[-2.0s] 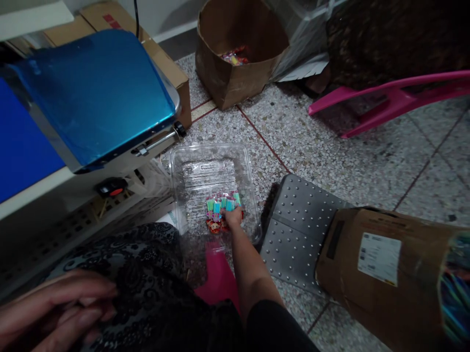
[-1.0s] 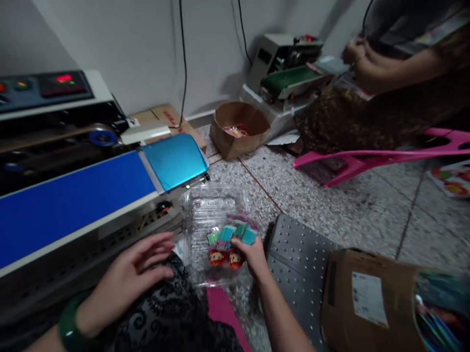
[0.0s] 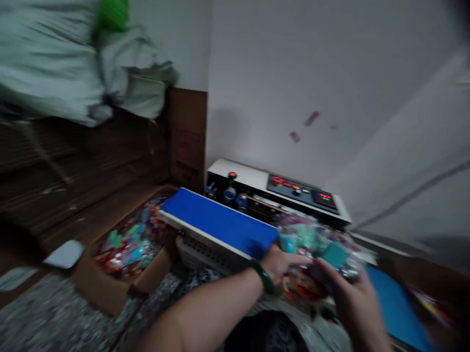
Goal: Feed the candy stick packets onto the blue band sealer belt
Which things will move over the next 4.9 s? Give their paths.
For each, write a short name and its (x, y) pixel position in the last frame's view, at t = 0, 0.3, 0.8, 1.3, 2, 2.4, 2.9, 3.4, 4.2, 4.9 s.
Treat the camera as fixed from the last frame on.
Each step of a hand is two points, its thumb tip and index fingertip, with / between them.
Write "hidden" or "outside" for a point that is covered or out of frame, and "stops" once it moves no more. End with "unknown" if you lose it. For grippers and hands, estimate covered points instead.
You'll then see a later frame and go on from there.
bunch of candy stick packets: (312, 259) (302, 253) (304, 258) (308, 263) (292, 251) (290, 244) (289, 242) (302, 255) (297, 249) (296, 249)
green candy stick packet: hidden hidden hidden hidden (346, 270) (299, 248) (246, 224) (246, 224) hidden hidden
blue candy stick packet: hidden hidden hidden hidden hidden hidden (352, 270) (353, 264) (286, 238) (243, 221)
left hand: (316, 262)/(308, 250) (309, 253)/(304, 244) (316, 257)/(307, 245) (317, 259)/(310, 246) (304, 247)/(294, 232) (305, 244)/(295, 231) (307, 246)/(296, 236) (313, 251)/(303, 237) (306, 245)/(296, 232) (308, 248)/(301, 243)

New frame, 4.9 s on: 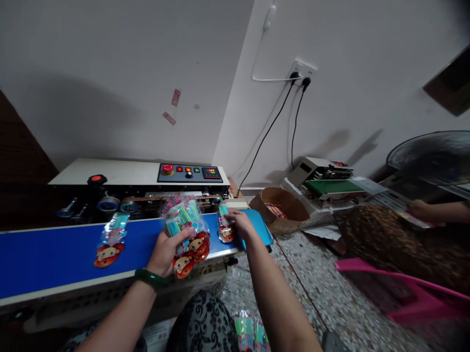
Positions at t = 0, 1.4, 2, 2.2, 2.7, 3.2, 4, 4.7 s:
bunch of candy stick packets: (186, 235) (190, 235) (196, 236) (197, 236) (185, 233) (185, 233) (193, 237) (187, 236)
teal candy stick packet: (225, 223) (23, 242) hidden hidden hidden hidden hidden hidden
teal candy stick packet: hidden (222, 222) (154, 235) (154, 235) (154, 235) hidden hidden hidden
green candy stick packet: hidden hidden hidden hidden (230, 227) (231, 223) (143, 234) (143, 234)
left hand: (194, 229)/(191, 225) (196, 229)/(194, 225) (203, 231)/(198, 222) (203, 231)/(199, 223) (193, 226)/(192, 223) stops
right hand: (225, 215)/(227, 215) (223, 213)/(226, 214) (216, 220)/(218, 224) (221, 221)/(221, 225) (230, 222)/(233, 216) (228, 219)/(233, 216) (211, 219)/(206, 214) (228, 216)/(232, 217)

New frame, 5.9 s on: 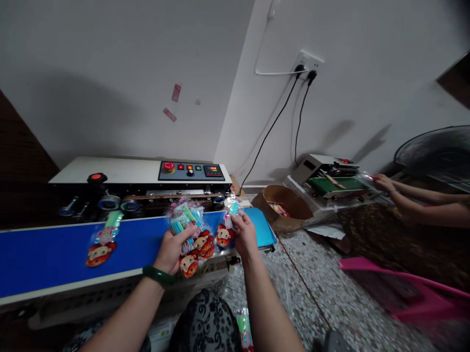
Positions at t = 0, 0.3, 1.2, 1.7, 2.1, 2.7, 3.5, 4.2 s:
bunch of candy stick packets: (190, 237) (188, 235) (189, 237) (193, 236) (197, 236) (202, 235) (194, 234) (191, 241)
teal candy stick packet: (228, 224) (231, 222) (121, 233) (121, 233) hidden hidden hidden hidden
blue candy stick packet: hidden hidden (235, 226) (208, 218) (208, 218) (208, 218) hidden hidden
blue candy stick packet: hidden hidden hidden hidden hidden hidden (233, 224) (160, 232)
right hand: (233, 215)/(236, 212) (230, 212)/(232, 210) (235, 216)/(238, 213) (222, 207)/(224, 209) (213, 220)/(216, 222) (219, 224)/(225, 230) (231, 214)/(234, 216) (228, 218)/(230, 215)

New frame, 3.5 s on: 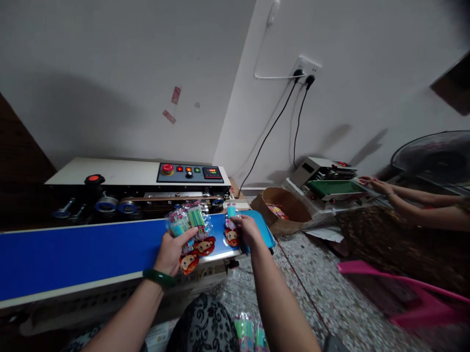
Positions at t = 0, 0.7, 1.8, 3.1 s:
bunch of candy stick packets: (192, 237) (189, 243) (195, 243) (195, 256)
blue candy stick packet: (232, 227) (158, 234) hidden hidden
green candy stick packet: hidden (227, 226) (128, 239) hidden
green candy stick packet: hidden hidden (210, 237) (116, 239)
right hand: (230, 217)/(233, 218) (227, 220)/(229, 217) (218, 228)/(216, 222) (225, 213)/(228, 213)

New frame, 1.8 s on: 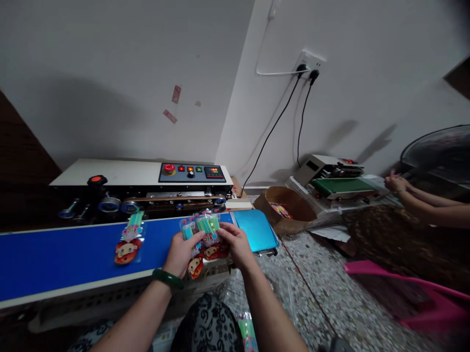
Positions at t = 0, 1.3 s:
bunch of candy stick packets: (197, 243) (197, 256)
green candy stick packet: (212, 238) (118, 240)
left hand: (204, 230)/(202, 224) (195, 224)/(196, 226)
right hand: (220, 229)/(218, 223) (227, 213)/(230, 213)

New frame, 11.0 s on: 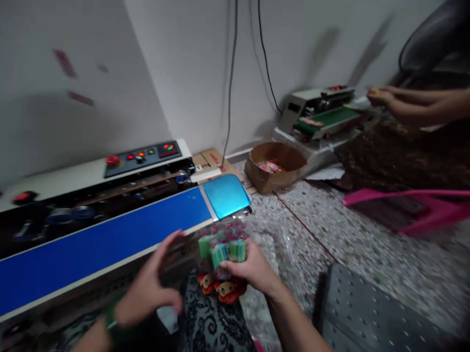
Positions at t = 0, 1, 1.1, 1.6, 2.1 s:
bunch of candy stick packets: (222, 262) (119, 241) (121, 238) (113, 235) (116, 227)
green candy stick packet: hidden (139, 222) (143, 218) (199, 198) (145, 210)
right hand: (222, 263)/(225, 234) (132, 219)/(134, 212) (139, 214)/(139, 209) (195, 191)/(199, 189) (142, 203)/(153, 205)

